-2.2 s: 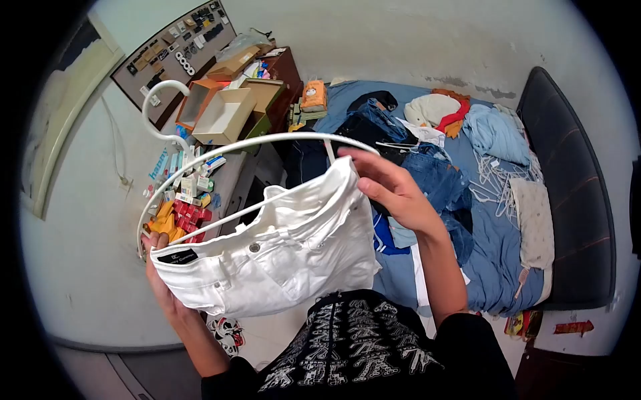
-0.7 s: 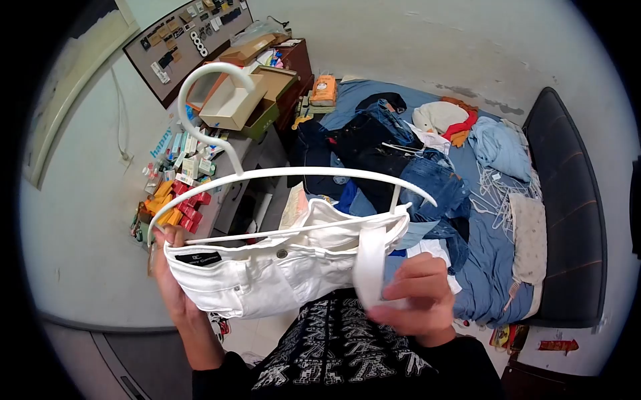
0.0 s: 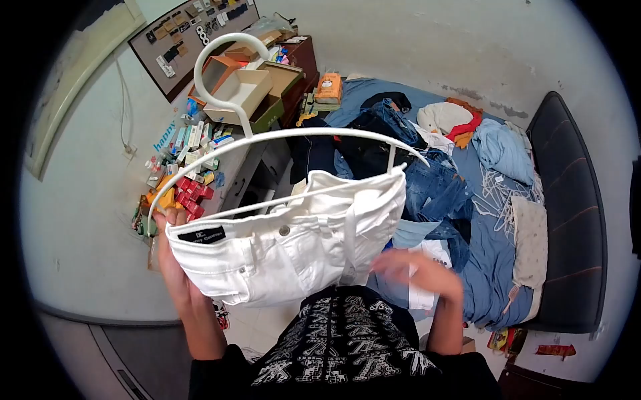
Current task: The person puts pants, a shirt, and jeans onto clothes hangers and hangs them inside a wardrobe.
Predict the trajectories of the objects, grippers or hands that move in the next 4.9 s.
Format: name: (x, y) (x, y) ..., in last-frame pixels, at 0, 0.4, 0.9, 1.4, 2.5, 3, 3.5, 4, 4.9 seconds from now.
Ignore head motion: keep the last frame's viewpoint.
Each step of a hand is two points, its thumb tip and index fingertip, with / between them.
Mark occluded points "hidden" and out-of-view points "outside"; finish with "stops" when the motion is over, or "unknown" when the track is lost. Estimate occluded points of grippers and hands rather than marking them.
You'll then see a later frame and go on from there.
white pants: (290, 245) (295, 229) (307, 248) (320, 250) (293, 254) (300, 255) (249, 288) (182, 331) (179, 395)
white plastic hanger: (265, 140) (269, 115) (337, 140) (337, 176) (291, 225) (297, 211) (197, 238) (147, 305) (155, 393)
left hand: (158, 211)/(173, 218) (165, 188)/(182, 192) (198, 201)/(216, 204) (214, 238)/(230, 237) (185, 185)/(193, 204) (189, 190)/(197, 195) (124, 282)/(134, 289) (127, 358)/(131, 355) outside
right hand: (386, 276)/(372, 265) (356, 264)/(350, 267) (351, 170)/(344, 158) (317, 86)/(323, 94) (444, 374)/(406, 354) (379, 187)/(340, 204) (322, 204)/(319, 204) (186, 275)/(179, 274) (150, 344)/(151, 343)

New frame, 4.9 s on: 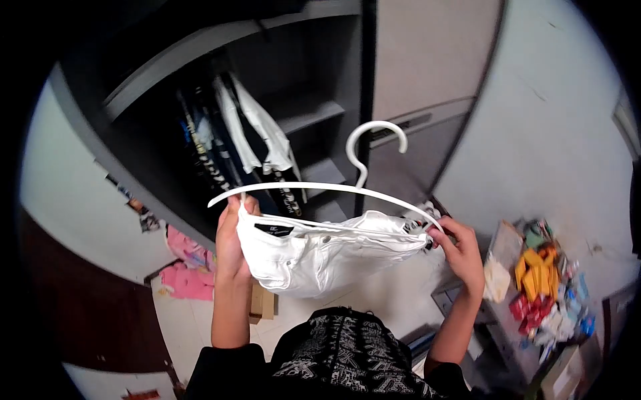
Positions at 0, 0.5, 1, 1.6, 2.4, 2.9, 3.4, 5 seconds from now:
white pants: (320, 255) (240, 281) (149, 251) (149, 205) (171, 152) (172, 149) (171, 146) (178, 169)
white plastic hanger: (340, 188) (245, 196) (250, 196) (190, 150) (175, 134) (179, 114) (176, 121) (206, 94)
left hand: (234, 196)/(249, 201) (206, 301)/(226, 303) (188, 274)/(193, 276) (138, 161)/(143, 164) (151, 134)/(157, 133) (159, 128)/(160, 125) (157, 124)/(159, 122) (235, 356)/(238, 354)
right hand: (433, 232)/(432, 230) (274, 162)/(277, 162) (198, 166)/(189, 168) (153, 136)/(151, 137) (164, 129)/(161, 129) (166, 129)/(163, 128) (168, 123)/(164, 123) (237, 228)/(239, 226)

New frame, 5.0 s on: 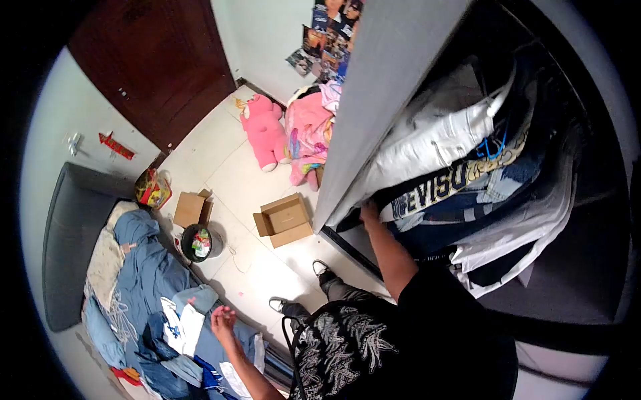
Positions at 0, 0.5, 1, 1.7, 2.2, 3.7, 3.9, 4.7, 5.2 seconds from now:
white pants: (426, 145) (373, 215) hidden hidden hidden hidden hidden hidden hidden
blue jeans with tan patch: hidden (157, 381) (157, 381) (157, 381) (157, 381) (157, 381) (157, 381) (159, 379) (168, 365)

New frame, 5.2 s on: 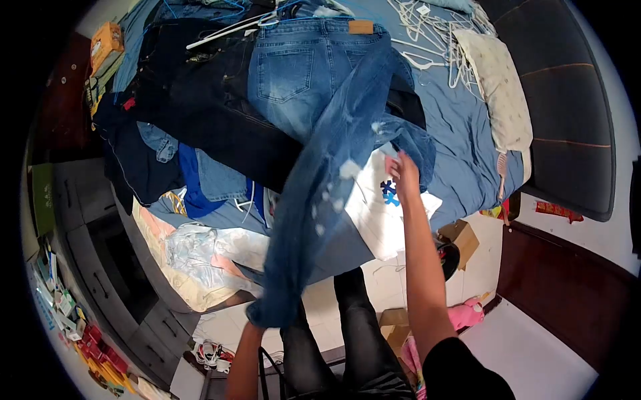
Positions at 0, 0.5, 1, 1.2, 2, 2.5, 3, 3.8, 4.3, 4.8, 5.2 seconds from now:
blue jeans with tan patch: (325, 130) (316, 154) (317, 210) (331, 205) (341, 218) (379, 228) (367, 217) (531, 348) hidden hidden hidden
blue wire hanger: (316, 12) (356, 74) (351, 288) (350, 300) (365, 284) (409, 235) (386, 210) (445, 277) outside hidden hidden
left hand: (263, 285)/(274, 280) (267, 359)/(261, 356) (324, 284)/(314, 251) (302, 282)/(303, 258) (308, 302)/(307, 294) (374, 183)/(376, 170) (360, 167)/(365, 157) (416, 275)/(402, 278) unknown
right hand: (402, 150)/(395, 152) (364, 154)/(366, 141) (296, 306)/(291, 290) (297, 320)/(298, 298) (376, 263)/(362, 254) (435, 218)/(404, 218) (414, 197)/(385, 204) (524, 300)/(490, 303) unknown

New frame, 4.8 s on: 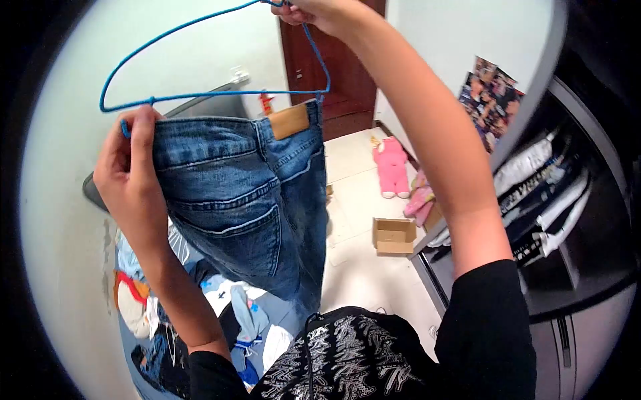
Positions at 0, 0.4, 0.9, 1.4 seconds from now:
blue jeans with tan patch: (250, 195) (510, 182) (544, 194) (537, 148)
blue wire hanger: (225, 55) (516, 143) (559, 194) (566, 157)
left hand: (143, 107)/(156, 113) (462, 230)/(453, 235) (533, 262)/(530, 249) (520, 173)/(522, 161)
right hand: outside/(267, 1) (547, 90)/(524, 94) (576, 165)/(566, 163) (596, 144)/(587, 133)

